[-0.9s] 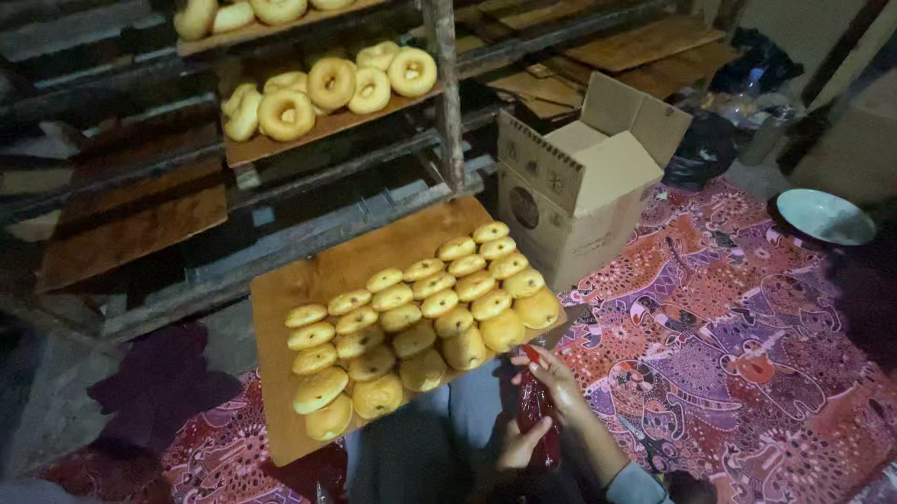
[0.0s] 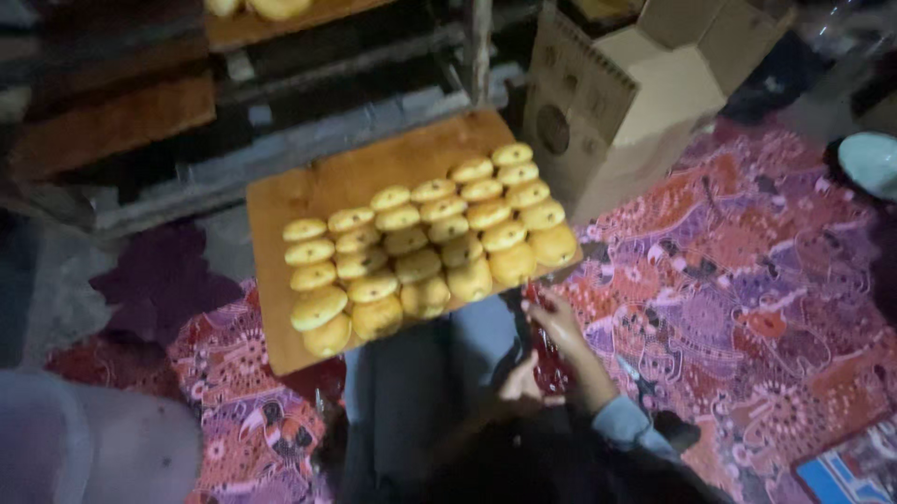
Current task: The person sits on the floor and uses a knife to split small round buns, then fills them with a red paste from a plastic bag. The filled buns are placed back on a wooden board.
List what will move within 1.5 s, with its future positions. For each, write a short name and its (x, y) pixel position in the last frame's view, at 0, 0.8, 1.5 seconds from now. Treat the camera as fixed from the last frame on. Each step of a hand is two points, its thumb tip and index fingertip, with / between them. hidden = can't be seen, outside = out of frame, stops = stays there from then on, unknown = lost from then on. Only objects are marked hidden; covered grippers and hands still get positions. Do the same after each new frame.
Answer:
left hand: (534, 351)/(557, 351) (530, 352)/(560, 356) (548, 364)/(553, 354)

